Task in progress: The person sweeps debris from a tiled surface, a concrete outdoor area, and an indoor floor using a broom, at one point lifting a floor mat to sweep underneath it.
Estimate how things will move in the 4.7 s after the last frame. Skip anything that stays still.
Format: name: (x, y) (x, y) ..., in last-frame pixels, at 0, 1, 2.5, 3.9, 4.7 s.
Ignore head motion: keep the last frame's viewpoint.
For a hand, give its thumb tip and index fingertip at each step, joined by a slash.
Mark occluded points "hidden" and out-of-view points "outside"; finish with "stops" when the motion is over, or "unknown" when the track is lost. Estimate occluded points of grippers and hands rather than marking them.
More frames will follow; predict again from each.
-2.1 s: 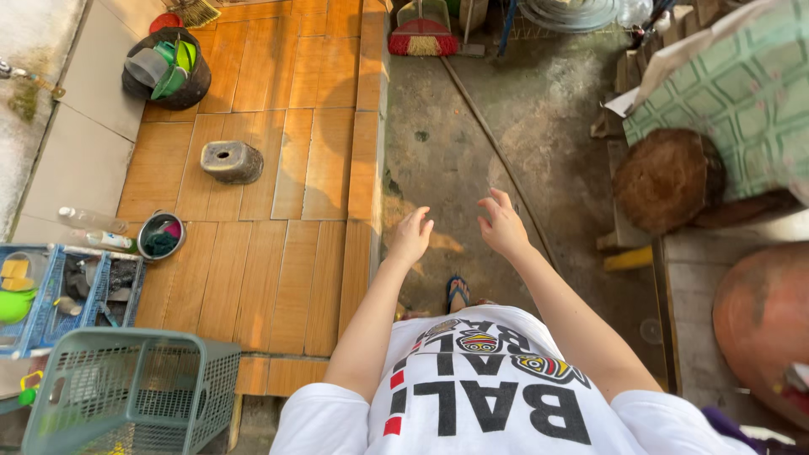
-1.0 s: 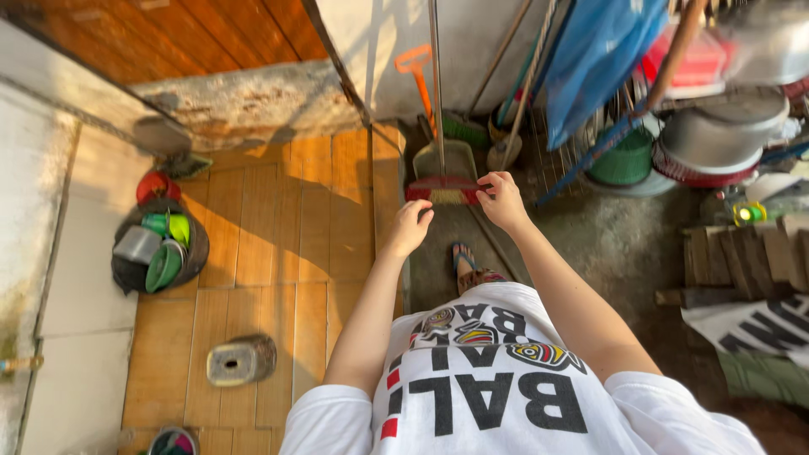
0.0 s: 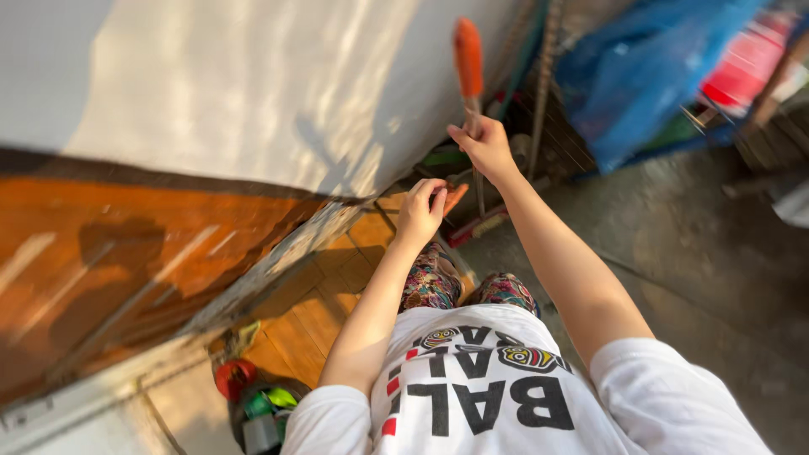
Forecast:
red broom with metal shaft and orange grip: (477, 158) (732, 438) outside (770, 438) outside
left hand: (445, 191)/(443, 183) (693, 423)/(689, 412) outside (712, 406)/(719, 397) outside
right hand: (453, 129)/(472, 142) outside outside outside outside

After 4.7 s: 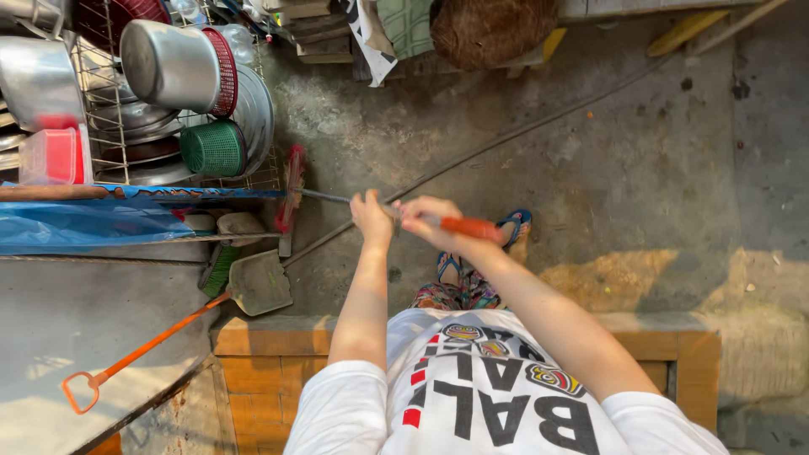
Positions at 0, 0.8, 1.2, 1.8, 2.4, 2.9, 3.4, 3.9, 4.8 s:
red broom with metal shaft and orange grip: (373, 206) (401, 123) (422, 115) (510, 120) (795, 147) (569, 129) (437, 113) (453, 129) (737, 185)
left hand: (391, 199)/(374, 190) (416, 112)/(415, 127) (451, 128)/(448, 128) (518, 145)/(518, 140) (774, 176)/(772, 173) (577, 140)/(574, 134) (468, 115)/(457, 112) (485, 136)/(470, 135) (710, 200)/(722, 195)
right hand: (406, 221)/(406, 220) (444, 104)/(449, 116) (468, 87)/(465, 100) (591, 119)/(576, 135) outside (756, 82)/(711, 121) (546, 21)/(528, 73) (566, 48)/(547, 97) outside

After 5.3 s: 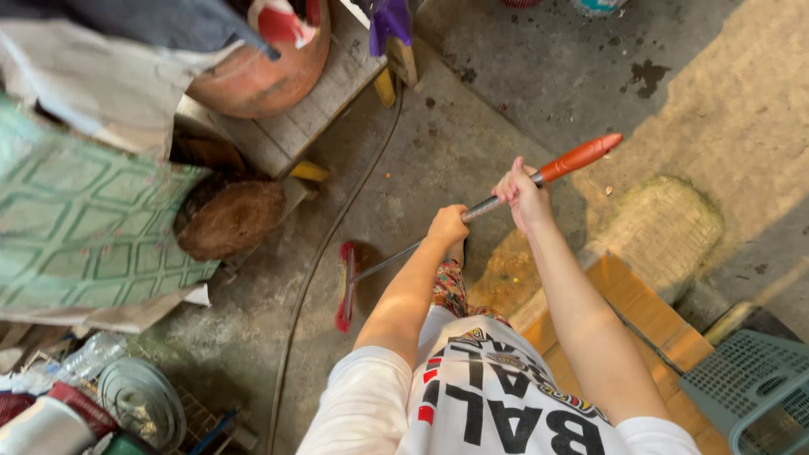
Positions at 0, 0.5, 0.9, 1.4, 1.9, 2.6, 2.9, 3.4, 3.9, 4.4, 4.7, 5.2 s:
red broom with metal shaft and orange grip: (447, 225) (541, 69) (595, 76) (690, 70) (535, 170) (565, 202) (560, 300) (615, 289) (607, 331) outside outside outside
left hand: (464, 225)/(469, 213) (552, 99)/(555, 92) (596, 113)/(595, 109) (688, 100)/(689, 98) (530, 180)/(520, 165) (566, 190)/(554, 190) (562, 285)/(561, 274) (597, 267)/(588, 266) (595, 318)/(576, 307) outside outside outside
right hand: (520, 155)/(519, 186) (678, 3)/(658, 51) (734, 49)/(715, 82) outside (608, 155)/(607, 154) (664, 150)/(664, 158) (640, 301)/(634, 301) (735, 278)/(743, 299) (695, 340)/(691, 333) outside outside outside

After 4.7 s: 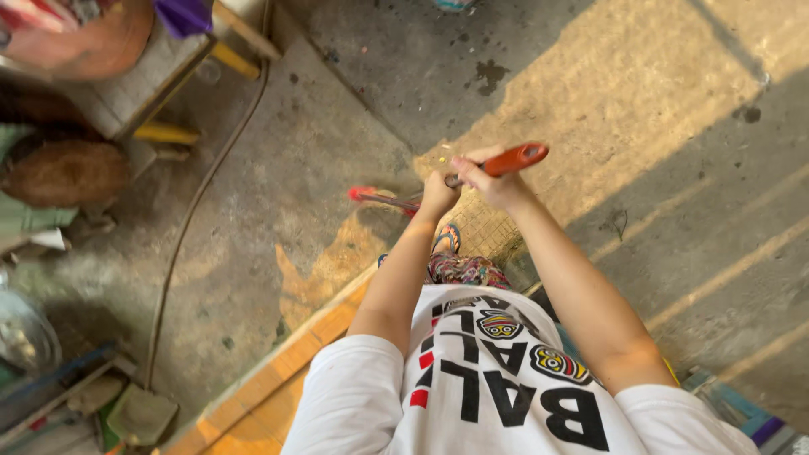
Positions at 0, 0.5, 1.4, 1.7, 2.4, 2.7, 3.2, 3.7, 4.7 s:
red broom with metal shaft and orange grip: (440, 186) (492, 162) (377, 44) outside (441, 11) (446, 18) outside (459, 17) outside
left hand: (461, 182)/(459, 182) (504, 155)/(508, 155) (413, 75)/(403, 77) (432, 4)/(422, 5) (463, 51)/(459, 52) (454, 58)/(454, 54) (573, 29)/(582, 26) (474, 42)/(464, 45) (527, 31)/(520, 39)
right hand: (455, 162)/(469, 184) (517, 130)/(521, 158) (416, 49)/(412, 55) outside outside/(488, 13) (494, 41)/(495, 43) outside (516, 29)/(518, 26) outside

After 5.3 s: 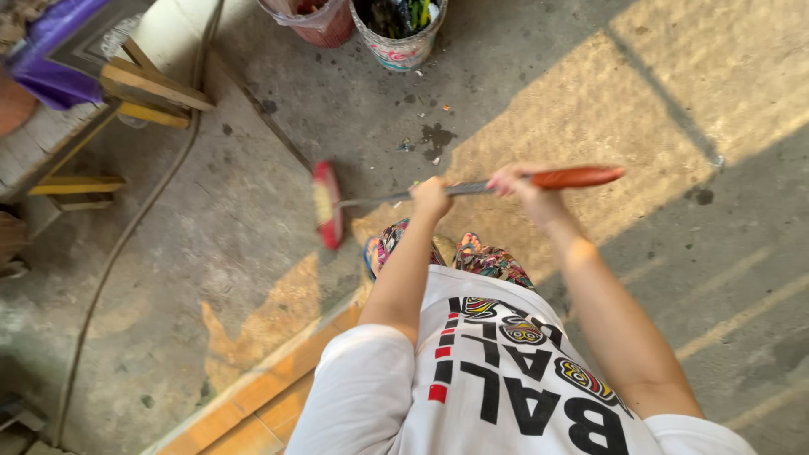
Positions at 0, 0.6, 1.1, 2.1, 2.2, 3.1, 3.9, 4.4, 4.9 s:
red broom with metal shaft and orange grip: (427, 193) (461, 221) (516, 187) (452, 124) (483, 111) (635, 17) outside outside outside
left hand: (447, 197)/(449, 193) (474, 217)/(470, 212) (525, 181)/(521, 183) (454, 139)/(451, 134) (483, 128)/(479, 127) (630, 35)/(629, 39) outside/(433, 16) outside outside
right hand: (500, 177)/(495, 186) (545, 203)/(547, 212) (627, 179)/(622, 192) (533, 142)/(539, 142) (571, 111)/(567, 109) outside outside outside outside

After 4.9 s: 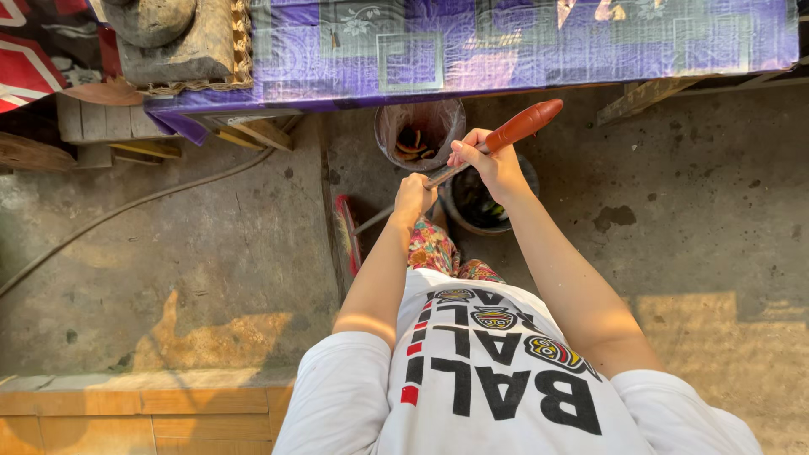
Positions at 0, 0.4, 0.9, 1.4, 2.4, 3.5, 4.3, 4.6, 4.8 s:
red broom with metal shaft and orange grip: (415, 192) (419, 183) (410, 183) (442, 183) (439, 254) (456, 179) (461, 344) (483, 323) (514, 247)
left hand: (435, 183)/(432, 188) (442, 174)/(438, 176) (429, 169)/(427, 175) (466, 176)/(463, 179) (453, 259)/(449, 263) (420, 275)/(422, 271) (479, 374)/(481, 385) (483, 350)/(491, 347) (482, 305)/(488, 294)
right hand: (457, 148)/(463, 157) (464, 131)/(471, 141) (446, 128)/(454, 138) (505, 112)/(512, 141) (444, 327)/(457, 298) (448, 256)/(455, 256) outside (482, 420)/(485, 419) (493, 331)/(497, 332)

